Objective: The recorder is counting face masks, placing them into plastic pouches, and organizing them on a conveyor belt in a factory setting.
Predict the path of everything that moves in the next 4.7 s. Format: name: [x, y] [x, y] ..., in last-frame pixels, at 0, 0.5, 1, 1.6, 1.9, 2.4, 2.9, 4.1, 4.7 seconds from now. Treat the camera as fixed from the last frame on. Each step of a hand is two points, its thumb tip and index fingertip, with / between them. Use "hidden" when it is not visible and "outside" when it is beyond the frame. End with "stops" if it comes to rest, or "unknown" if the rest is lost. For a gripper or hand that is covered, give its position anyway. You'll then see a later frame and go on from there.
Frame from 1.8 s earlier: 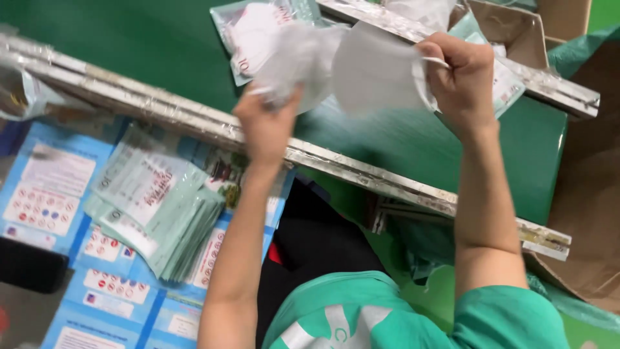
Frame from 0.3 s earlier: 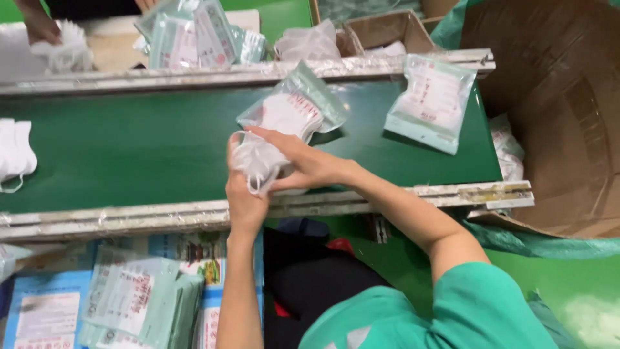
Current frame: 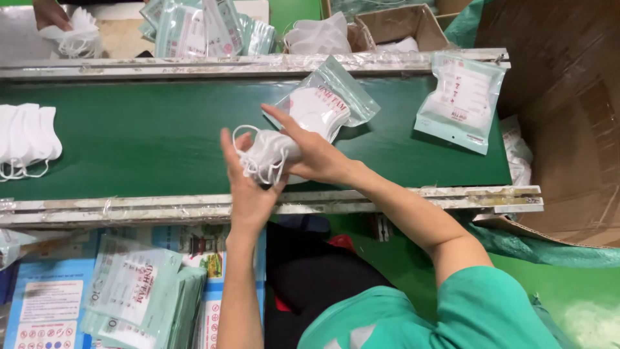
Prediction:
stack of white face masks: [266, 157] [266, 159] [273, 132] [154, 290] [169, 271] [168, 256] [169, 240] [240, 259] [324, 156]
mint-green plastic pouch: [131, 291] [131, 291] [115, 326] [111, 286] [109, 263] [104, 221] [91, 277] [225, 256] [325, 160]
left hand: [289, 174]/[223, 134] [263, 173]/[231, 141] [158, 292]/[154, 291] [185, 248]/[184, 241] unknown
right hand: [275, 183]/[270, 104] [270, 190]/[260, 120] [259, 156]/[256, 148] [160, 275]/[157, 251] [177, 253]/[177, 240] [184, 241]/[179, 215] [196, 238]/[188, 223] [222, 215]/[226, 215] [285, 182]/[285, 173]

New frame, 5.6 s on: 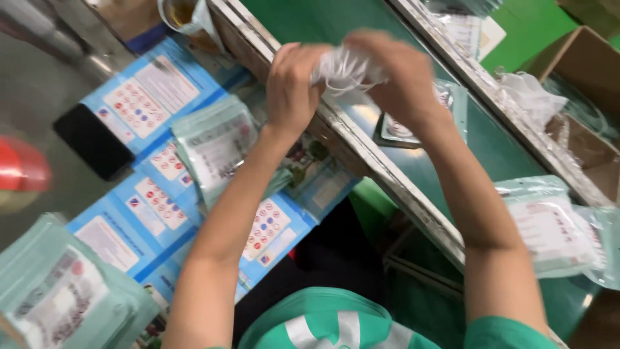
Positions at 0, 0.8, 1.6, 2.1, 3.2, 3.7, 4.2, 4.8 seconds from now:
stack of white face masks: [347, 68] [358, 60] [325, 87] [266, 179] [289, 93] [302, 157] [315, 221] [499, 176]
mint-green plastic pouch: [221, 145] [221, 145] [211, 155] [235, 146] [290, 100] [318, 191] [311, 212] [499, 173]
left hand: [328, 74]/[322, 38] [346, 89]/[330, 31] [236, 187]/[235, 183] [239, 174]/[234, 168] [323, 183]/[322, 171] [303, 207]/[301, 194] [269, 209]/[275, 216] [323, 195]/[310, 164]
right hand: [356, 77]/[352, 43] [356, 87]/[380, 27] [341, 76]/[337, 60] [272, 174]/[269, 166] [327, 146]/[319, 148] [321, 205]/[322, 193] [351, 171]/[349, 172] [461, 181]/[469, 170]

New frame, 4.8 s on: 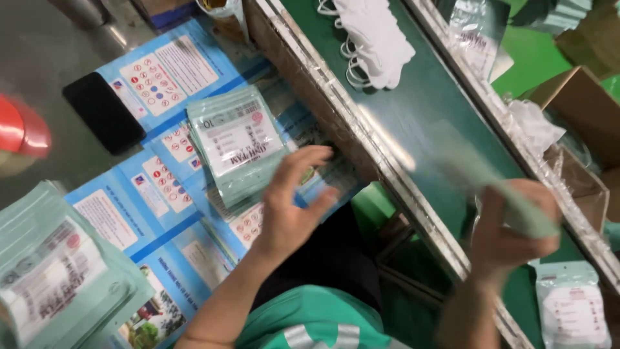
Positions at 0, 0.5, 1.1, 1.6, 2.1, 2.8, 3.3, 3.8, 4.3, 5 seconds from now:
stack of white face masks: [494, 192] [509, 184] stops
mint-green plastic pouch: [494, 189] [506, 182] stops
stack of white face masks: [373, 41] outside [483, 114] [467, 116] [460, 123] [418, 115] [255, 191] [277, 160] [285, 155] [316, 177]
mint-green plastic pouch: [237, 142] [237, 142] [237, 142] [237, 142] [237, 142] [220, 147] [233, 149] [248, 129] [266, 114] [334, 177]
left hand: [335, 188]/[327, 156] [339, 165]/[335, 134] [430, 128]/[438, 74] [420, 140]/[429, 85] [423, 154]/[417, 74] [251, 180]/[249, 173] [246, 179]/[244, 169] [282, 174]/[279, 176] [276, 163]/[271, 151] [335, 203]/[334, 178]
right hand: [463, 190]/[473, 180] [369, 30]/outside [447, 139]/[514, 93] [422, 135]/[500, 92] [413, 142]/[480, 90] [431, 118]/[440, 103] [277, 178]/[278, 161] [294, 159]/[299, 144] [304, 152]/[318, 127] [343, 188]/[351, 168]

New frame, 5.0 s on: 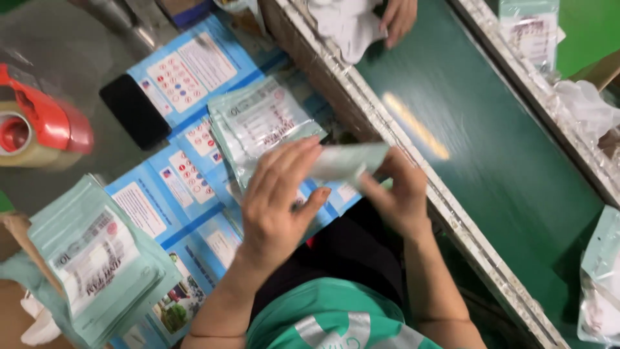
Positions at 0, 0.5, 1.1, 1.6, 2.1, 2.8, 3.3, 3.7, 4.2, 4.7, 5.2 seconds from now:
stack of white face masks: [325, 157] [335, 172] [446, 169] [551, 166] [608, 269] stops
mint-green plastic pouch: [344, 163] [337, 172] [346, 193] [546, 162] [600, 262] stops
stack of mint-green plastic pouches: [262, 128] [262, 128] [262, 128] [230, 147] [228, 136] [234, 136] [257, 137] stops
stack of white face masks: hidden hidden hidden hidden hidden hidden hidden outside outside [483, 126] [480, 140]
mint-green plastic pouch: [263, 124] [263, 124] [263, 124] [233, 138] [227, 131] [232, 131] [256, 133] stops
left hand: [338, 187]/[336, 162] [291, 176]/[292, 168] [343, 194]/[343, 194] [211, 164]/[176, 142] [215, 161]/[189, 150] [213, 164]/[193, 152] [213, 167]/[192, 152] [212, 169]/[190, 154] [278, 110]/[243, 65] [455, 137]/[466, 90] [448, 159]/[467, 102]
right hand: [354, 174]/[362, 153] [389, 159]/[388, 156] [375, 187]/[372, 185] [465, 176]/[482, 163] [270, 138]/[264, 120] [274, 129]/[273, 110] [312, 84]/[294, 41] outside [336, 12]/[328, 5] [474, 145]/[544, 90] [454, 154]/[528, 100]

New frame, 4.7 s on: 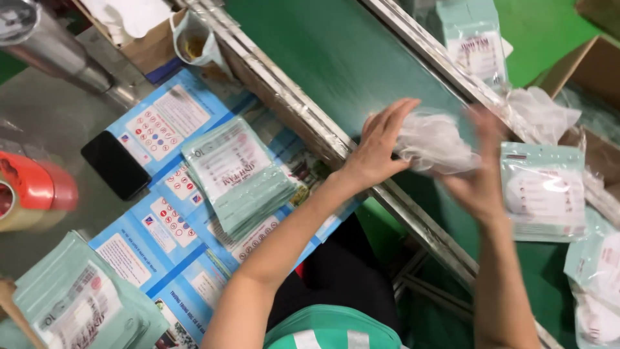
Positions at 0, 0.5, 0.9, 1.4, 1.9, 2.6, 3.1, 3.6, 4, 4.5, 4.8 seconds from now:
stack of white face masks: [436, 143] [439, 155] [432, 144] [425, 135] [254, 186] [255, 169] [254, 169] [243, 171] [268, 199] [306, 241] [306, 248]
mint-green plastic pouch: [235, 172] [235, 172] [235, 172] [223, 171] [214, 161] [217, 160] [233, 134] [237, 170] [290, 202] [289, 228] [295, 236]
left hand: [416, 155]/[415, 112] [417, 175]/[422, 120] [409, 158]/[416, 112] [254, 192]/[253, 189] [230, 187]/[234, 183] [234, 185]/[229, 182] [253, 177]/[246, 168] [297, 235]/[297, 231] [264, 212]/[260, 195] [229, 220]/[229, 210] [252, 229]/[259, 219]
right hand: [430, 163]/[479, 107] [418, 171]/[475, 114] [421, 170]/[462, 118] [428, 148]/[428, 134] [274, 176]/[268, 162] [256, 170]/[263, 156] [275, 166]/[288, 146] [292, 185]/[287, 182] [299, 213]/[306, 200] [326, 200]/[324, 199] [310, 216]/[311, 212]

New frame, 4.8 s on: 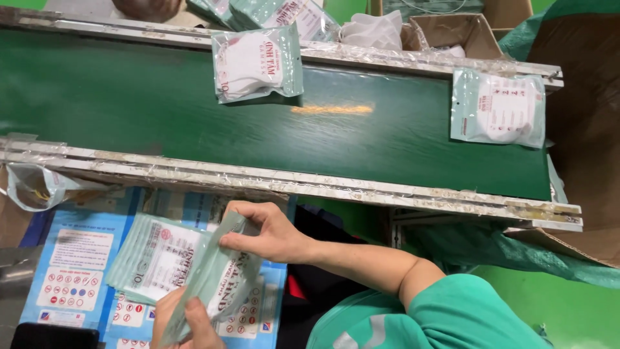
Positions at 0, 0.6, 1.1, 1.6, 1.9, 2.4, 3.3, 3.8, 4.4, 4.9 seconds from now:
stack of white face masks: [228, 281] [458, 106] [458, 106] hidden hidden hidden hidden hidden hidden hidden
mint-green plastic pouch: [213, 279] [453, 108] [453, 108] hidden hidden hidden hidden hidden hidden hidden
mint-green pouch filled with masks: [257, 64] [257, 64] [393, 61] hidden hidden hidden hidden hidden hidden hidden
stack of white face masks: hidden [37, 92] [37, 92] [37, 92] [37, 92] [24, 108] [326, 112] [337, 130] [330, 106] [285, 150]
left hand: [191, 299]/[194, 285] [244, 244]/[223, 221] [242, 274]/[217, 252] [242, 267]/[209, 246] [198, 303]/[163, 286] [170, 270]/[133, 257] [331, 142]/[290, 93] [338, 152]/[301, 96] [290, 159]/[255, 132] [177, 297]/[172, 295]
right hand: [224, 248]/[224, 243] [382, 144]/[387, 123] [344, 86]/[338, 65] [337, 138]/[320, 98] [98, 112]/[18, 100] [61, 124]/[35, 126] [330, 131]/[340, 69] [332, 142]/[337, 83] [335, 123]/[328, 101] [284, 164]/[279, 148]

